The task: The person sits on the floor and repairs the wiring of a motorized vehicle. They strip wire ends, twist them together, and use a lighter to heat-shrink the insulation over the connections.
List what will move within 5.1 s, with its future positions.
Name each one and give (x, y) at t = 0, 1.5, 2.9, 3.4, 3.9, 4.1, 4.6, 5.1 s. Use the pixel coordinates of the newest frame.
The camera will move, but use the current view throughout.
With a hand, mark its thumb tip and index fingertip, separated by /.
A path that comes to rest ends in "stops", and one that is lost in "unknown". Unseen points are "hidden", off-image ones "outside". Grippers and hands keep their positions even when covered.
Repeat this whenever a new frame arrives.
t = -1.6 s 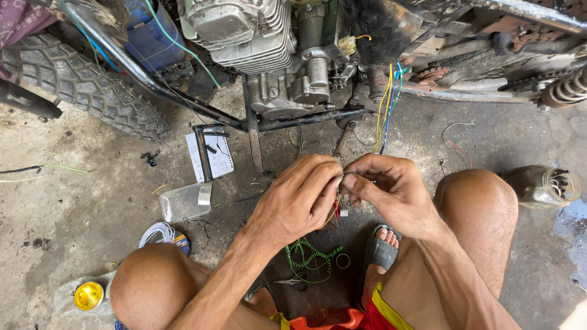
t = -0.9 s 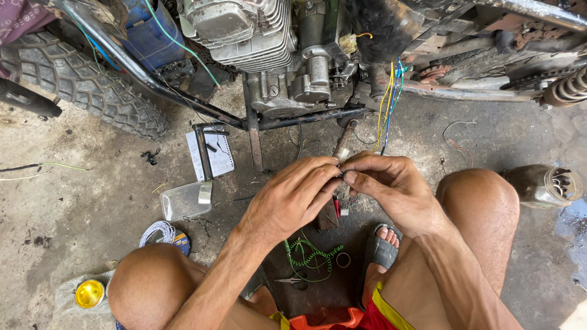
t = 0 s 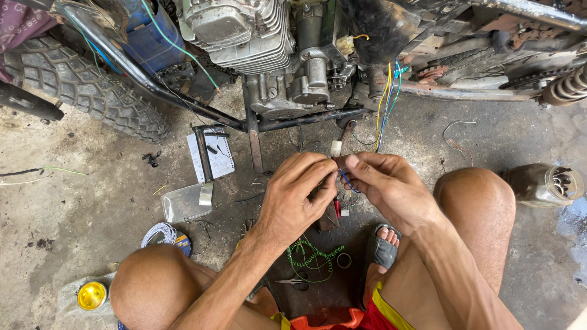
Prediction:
white plastic connector with short wire leads: (336, 148) (338, 153) (342, 144) (336, 154) (342, 145) (343, 146) (335, 163) (341, 142)
left hand: (334, 170)/(342, 167) (330, 171)/(334, 176) (331, 180)/(336, 168) (329, 175)/(335, 174) (333, 178)/(338, 168) (337, 184)/(344, 173) (333, 175)/(336, 171) (332, 176)/(338, 166)
right hand: (349, 158)/(338, 171) (342, 171)/(340, 168) (345, 165)/(344, 165) (341, 172)/(337, 170) (343, 164)/(340, 162) (345, 165)/(341, 164) (340, 172)/(337, 167) (345, 161)/(339, 160)

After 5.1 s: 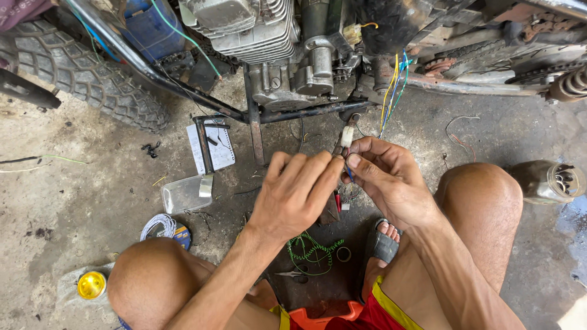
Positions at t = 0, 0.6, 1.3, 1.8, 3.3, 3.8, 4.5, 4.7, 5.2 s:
white plastic connector with short wire leads: (347, 137) (347, 147) (348, 138) (352, 138) (318, 181) (314, 175) (325, 141) (342, 137) (339, 161)
blue wire with white stripe: (383, 125) (390, 127) (388, 126) (386, 124) (400, 129) (399, 131) (389, 129) (384, 132) (384, 127)
left hand: (337, 172)/(343, 161) (344, 165)/(346, 161) (337, 165)/(346, 159) (332, 171)/(337, 158) (335, 175)/(335, 177) (329, 171)/(335, 170) (344, 176)/(345, 165) (340, 172)/(347, 164) (327, 161)/(334, 159)
right hand: (350, 156)/(344, 155) (351, 166)/(345, 163) (352, 160)/(345, 159) (358, 160)/(349, 158) (341, 178)/(346, 172) (345, 170)/(342, 170) (351, 171)/(346, 161) (353, 165)/(341, 164) (344, 162)/(339, 158)

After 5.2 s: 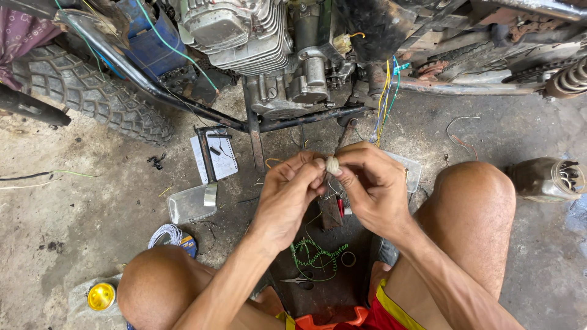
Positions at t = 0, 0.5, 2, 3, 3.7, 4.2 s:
white plastic connector with short wire leads: (333, 166) (340, 138) (332, 143) (320, 155) hidden hidden
blue wire with white stripe: (374, 131) (367, 128) (388, 131) (386, 137) stops
left hand: (322, 166)/(329, 164) (327, 173)/(332, 162) (329, 172)/(336, 164) (324, 160)/(320, 147) (325, 174)/(328, 168) (323, 175)/(325, 173)

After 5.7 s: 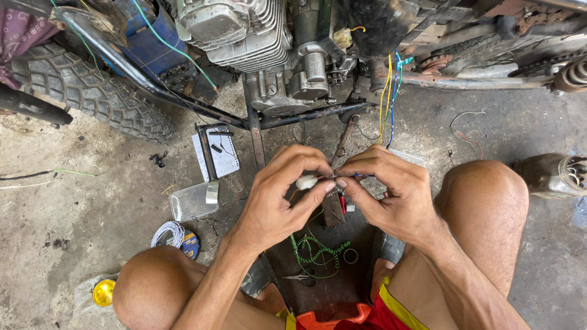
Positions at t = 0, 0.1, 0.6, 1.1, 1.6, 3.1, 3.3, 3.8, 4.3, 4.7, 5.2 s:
white plastic connector with short wire leads: (306, 182) (308, 179) (309, 181) hidden hidden (273, 209) (278, 203) (279, 199) stops
blue wire with white stripe: (391, 140) (393, 141) (394, 139) (385, 137) (385, 138) (357, 136) (360, 137) (368, 136) stops
left hand: (326, 181)/(334, 170) (327, 181)/(335, 171) (328, 176)/(335, 179) (326, 172)/(334, 181) (329, 177)/(332, 183) (298, 196)/(295, 196) (300, 198)/(297, 192) (293, 196)/(297, 189) (293, 191)/(303, 188) (295, 193)/(301, 181) (293, 190)/(296, 187)
right hand: (338, 174)/(335, 173) (340, 175)/(336, 173) (344, 178)/(337, 179) (334, 181)/(335, 178) (338, 185)/(336, 185) (314, 195)/(312, 186) (314, 196)/(314, 188) (312, 193)/(312, 185) (313, 192)/(313, 182) stops

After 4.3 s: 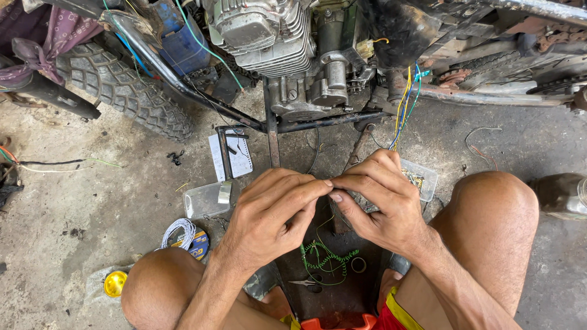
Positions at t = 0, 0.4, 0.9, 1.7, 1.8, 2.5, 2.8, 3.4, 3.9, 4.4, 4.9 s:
white plastic connector with short wire leads: (304, 196) (305, 195) (301, 193) (306, 201) (301, 203) (301, 190) (293, 187) (279, 181) (266, 179) (269, 189) (268, 191)
blue wire with white stripe: (395, 141) (392, 144) (394, 141) (389, 168) (386, 166) (375, 146) (379, 138) (363, 132) (356, 133) (360, 142) (355, 144)
red lighter: hidden hidden hidden (357, 207) (355, 208) (357, 208) (356, 209) (346, 192) (322, 184) (339, 177) (334, 183)
left hand: (316, 189)/(327, 186) (318, 192)/(324, 180) (316, 188)/(319, 186) (321, 199)/(329, 196) (320, 199)/(326, 196) (299, 184)/(306, 176) (303, 186)/(313, 179) (276, 176)/(280, 165) (284, 181)/(287, 173) (283, 189)/(289, 175) (285, 186)/(286, 182)
right hand: (334, 192)/(334, 183) (333, 192)/(337, 183) (332, 192)/(336, 179) (358, 214)/(360, 215) (351, 218)/(357, 214) (355, 212)/(357, 211) (352, 207)/(354, 208) (352, 192)/(347, 193) (326, 166)/(301, 183) (302, 172)/(302, 173) (345, 174)/(310, 172)

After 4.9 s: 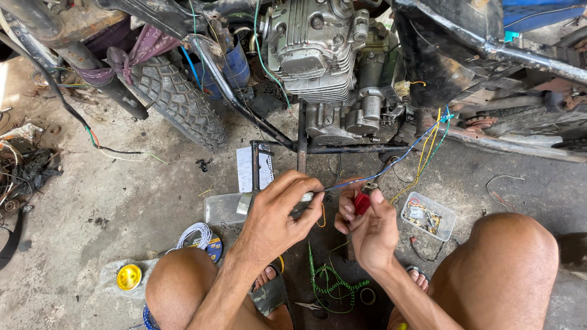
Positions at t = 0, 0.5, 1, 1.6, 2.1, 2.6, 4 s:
white plastic connector with short wire leads: (306, 197) (306, 199) (307, 200) (307, 201) (308, 202) (310, 202) (318, 191)
blue wire with white stripe: (391, 165) (393, 164) (392, 163) (392, 163) (392, 163) (395, 162) (409, 170)
red lighter: (364, 199) (339, 206) (337, 205) (336, 206) (336, 207) (336, 208) (386, 193)
right hand: (375, 192)/(341, 187) (346, 196)/(336, 210) (343, 194)/(336, 211) (341, 195)/(333, 215) (341, 199)/(332, 217) (343, 199)/(334, 218) (365, 181)/(357, 186)

